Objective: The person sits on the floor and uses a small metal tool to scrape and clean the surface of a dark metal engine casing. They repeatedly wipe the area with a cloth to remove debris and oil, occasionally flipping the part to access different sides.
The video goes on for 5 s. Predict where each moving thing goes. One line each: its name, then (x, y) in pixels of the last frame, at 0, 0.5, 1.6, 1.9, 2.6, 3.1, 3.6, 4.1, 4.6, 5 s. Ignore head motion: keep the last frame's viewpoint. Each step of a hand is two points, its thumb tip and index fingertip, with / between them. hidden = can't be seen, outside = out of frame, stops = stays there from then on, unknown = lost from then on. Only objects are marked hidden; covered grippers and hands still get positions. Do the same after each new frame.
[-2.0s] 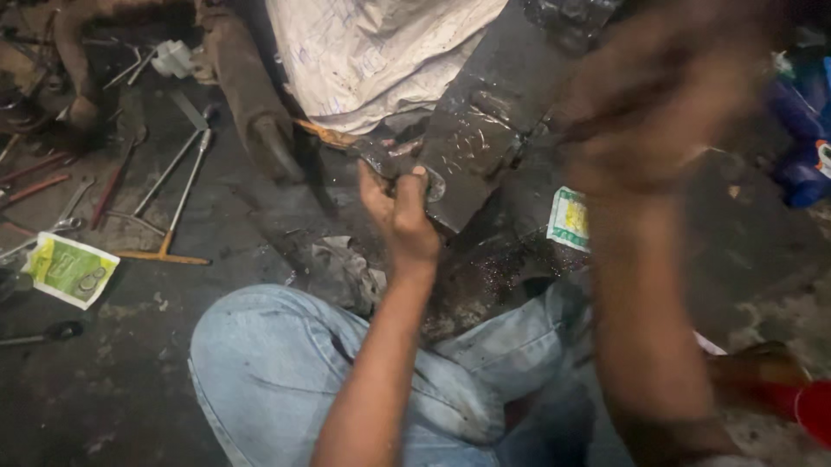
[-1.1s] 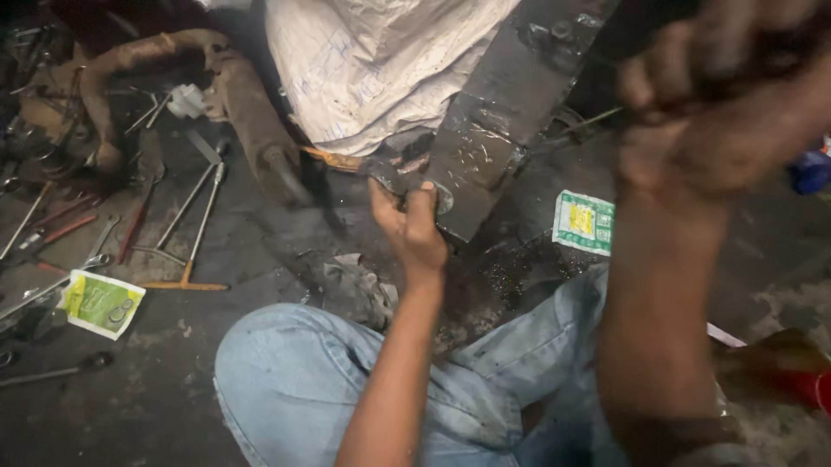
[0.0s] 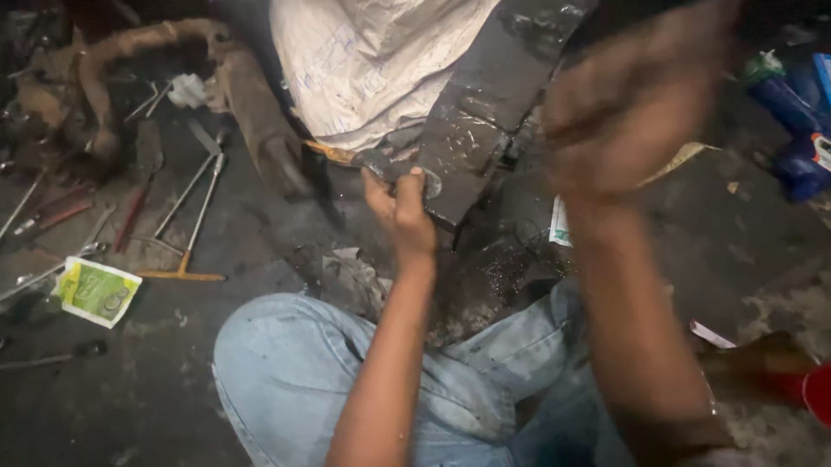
dark metal engine casing: (496, 99) (468, 93) (461, 86) (461, 87) (492, 92) (507, 94) (523, 100) (524, 94) (553, 104) (579, 116)
green-handled screwdriver: (571, 130) (516, 149) (484, 139) (507, 129) (516, 142) (544, 154) (529, 166) (490, 173) (513, 202) (533, 177)
left hand: (412, 174)/(388, 150) (395, 173)/(373, 152) (396, 172)/(371, 155) (396, 171)/(363, 156) (417, 172)/(399, 152) (416, 167)/(394, 144) (430, 171)/(396, 148) (431, 171)/(419, 155) (431, 159)/(400, 131) (444, 163)/(447, 135)
right hand: (704, 43)/(636, 91) (626, 50)/(572, 95) (579, 49)/(538, 105) (635, 41)/(579, 104) (636, 90)/(586, 138) (679, 97)/(617, 134) (663, 123)/(601, 155) (504, 184)/(507, 161) (508, 212)/(507, 191) (523, 180)/(528, 167)

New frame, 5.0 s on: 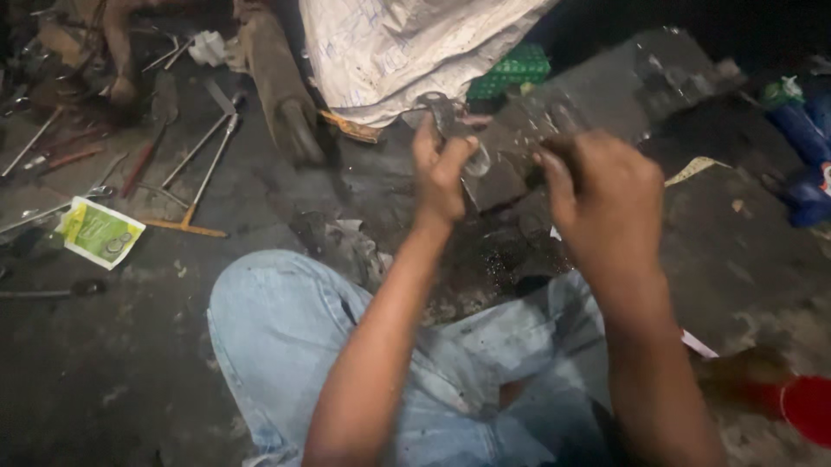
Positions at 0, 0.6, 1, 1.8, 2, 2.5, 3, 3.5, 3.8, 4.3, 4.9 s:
dark metal engine casing: (597, 110) (584, 110) (564, 64) (572, 52) (557, 49) (547, 51) (536, 51) (539, 80) (535, 71) (549, 85) (553, 88)
green-handled screwdriver: (552, 156) (502, 155) (489, 108) (484, 94) (467, 105) (454, 96) (460, 90) (459, 135) (459, 127) (468, 153) (478, 135)
left hand: (466, 141)/(471, 117) (419, 125)/(430, 107) (409, 95)/(419, 89) (402, 92)/(411, 86) (400, 90)/(408, 82) (402, 90)/(410, 82) (403, 87)/(411, 78) (413, 110)/(414, 102) (413, 109)/(412, 98) (422, 109)/(416, 96) (424, 110)/(427, 98)
right hand: (542, 158)/(548, 146) (492, 164)/(500, 152) (487, 113)/(499, 95) (469, 107)/(485, 91) (458, 116)/(475, 102) (449, 117)/(460, 100) (457, 113)/(459, 99) (452, 147)/(465, 138) (453, 141)/(464, 129) (456, 152)/(466, 141) (462, 139)/(471, 126)

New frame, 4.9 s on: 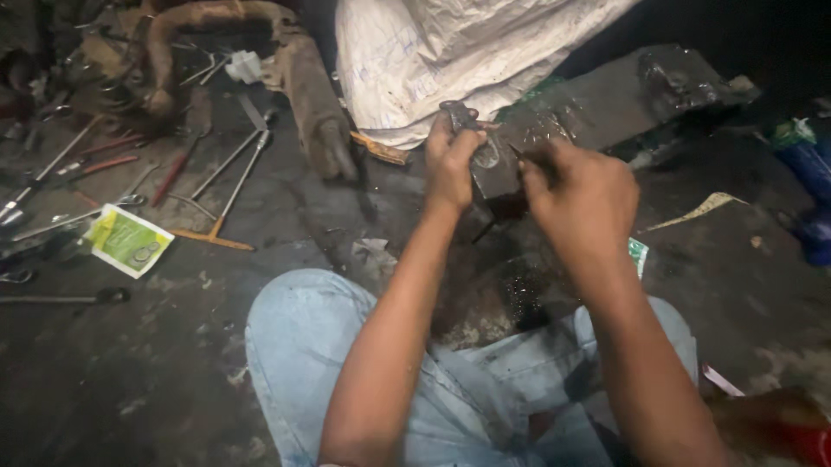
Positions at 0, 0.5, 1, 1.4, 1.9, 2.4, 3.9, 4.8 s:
dark metal engine casing: (608, 117) (654, 137) (684, 154) (645, 116) (605, 107) (612, 108) (589, 111) (605, 109)
green-handled screwdriver: (539, 161) (546, 130) (626, 121) (571, 105) (510, 96) (501, 97) (664, 143) (586, 152)
left hand: (475, 133)/(476, 121) (519, 144)/(518, 122) (559, 144)/(554, 120) (504, 131)/(502, 115) (466, 128)/(464, 112) (466, 126)/(419, 86) (505, 159)/(497, 149) (509, 161)/(505, 150)
right hand: (522, 164)/(532, 152) (548, 132)/(558, 129) (619, 122)/(632, 124) (548, 81)/(561, 77) (490, 83)/(507, 81) (480, 89)/(496, 75) (639, 138)/(662, 131) (584, 161)/(594, 148)

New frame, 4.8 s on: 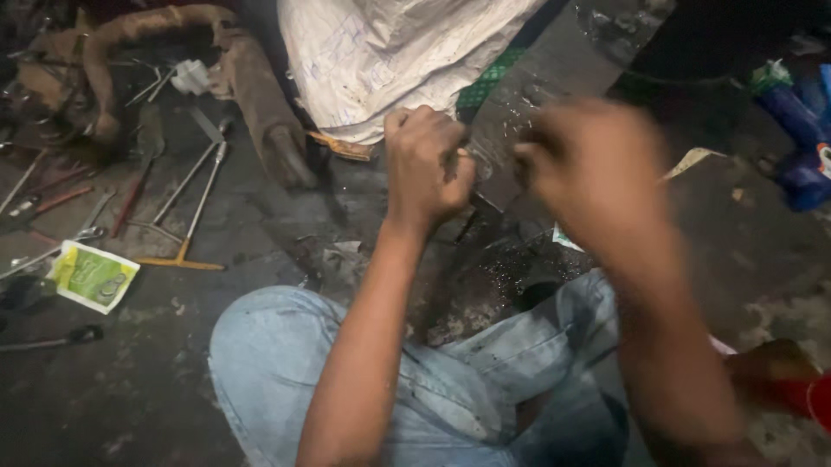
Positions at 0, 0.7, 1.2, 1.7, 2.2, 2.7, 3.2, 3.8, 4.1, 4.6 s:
dark metal engine casing: (558, 88) (549, 83) (567, 99) (570, 111) (570, 112) (572, 95) (589, 106) (582, 125) (567, 128) (578, 117)
green-handled screwdriver: (539, 140) (528, 137) (545, 151) (709, 134) (634, 190) (538, 131) (559, 161) (557, 175) (627, 112) (629, 130)
left hand: (464, 156)/(459, 144) (457, 151)/(455, 138) (472, 160)/(467, 140) (473, 161)/(469, 149) (471, 156)/(468, 146) (484, 153)/(478, 144) (489, 158)/(484, 146) (492, 165)/(486, 153) (488, 165)/(485, 151) (481, 164)/(480, 149)
right hand: (538, 151)/(547, 135) (528, 143)/(521, 124) (542, 155)/(538, 146) (660, 145)/(667, 117) (601, 196)/(605, 165) (554, 140)/(549, 119) (550, 162)/(553, 148) (538, 172)/(532, 158) (595, 127)/(598, 107) (625, 146)/(633, 115)

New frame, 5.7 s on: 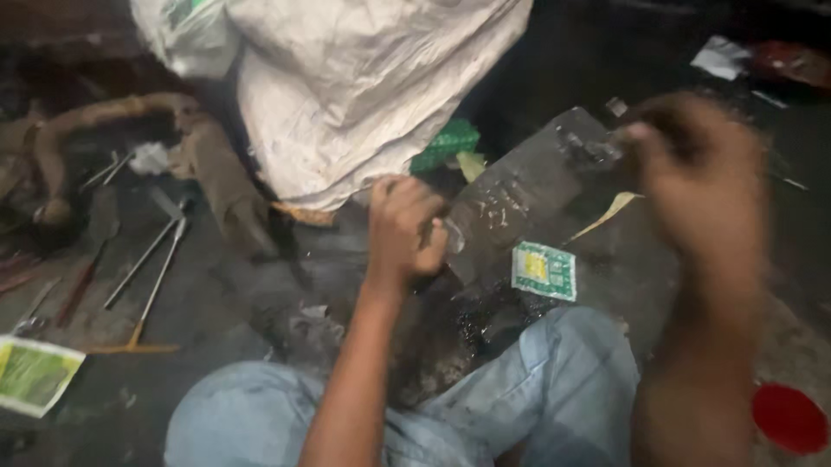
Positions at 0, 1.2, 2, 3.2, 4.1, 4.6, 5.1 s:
dark metal engine casing: (530, 192) (522, 206) (526, 185) (517, 191) (497, 183) (488, 167) (468, 154)
green-handled screwdriver: (662, 130) (526, 138) (569, 96) (526, 137) (581, 86) (600, 92) (579, 91)
left hand: (441, 231)/(441, 213) (436, 232)/(439, 215) (433, 228)/(429, 216) (433, 227)/(432, 212) (414, 228)/(416, 208) (405, 218)/(407, 206) (396, 217)/(398, 201)
right hand: (621, 135)/(632, 116) (580, 44)/(565, 86) (602, 28)/(578, 79) (606, 38)/(570, 80) (646, 12)/(607, 68) (667, 31)/(629, 43) (563, 99)/(585, 92)

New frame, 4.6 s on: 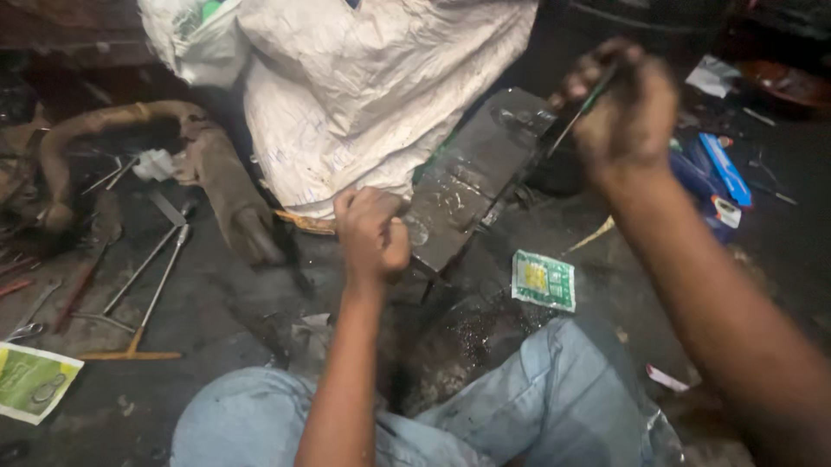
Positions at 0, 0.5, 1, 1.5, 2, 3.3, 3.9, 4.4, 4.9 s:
dark metal engine casing: (480, 175) (461, 162) (455, 165) (446, 163) (439, 164) (458, 168) stops
green-handled screwdriver: (587, 104) (567, 103) (530, 145) (551, 137) (529, 142) (539, 153) (544, 138) stops
left hand: (400, 224)/(402, 212) (391, 222)/(393, 207) (395, 221)/(393, 213) (389, 220)/(387, 207) (383, 221)/(383, 211) (400, 224)/(398, 217) (402, 227)/(399, 216) (410, 229)/(408, 218) (406, 227)/(404, 210)
right hand: (649, 48)/(614, 58) (552, 111)/(573, 104) (511, 149)/(513, 142) (530, 138)/(540, 139) (509, 151)/(505, 139) (537, 148)/(548, 154) (527, 153)/(546, 154) (518, 148)/(531, 150) (521, 149)/(530, 142)

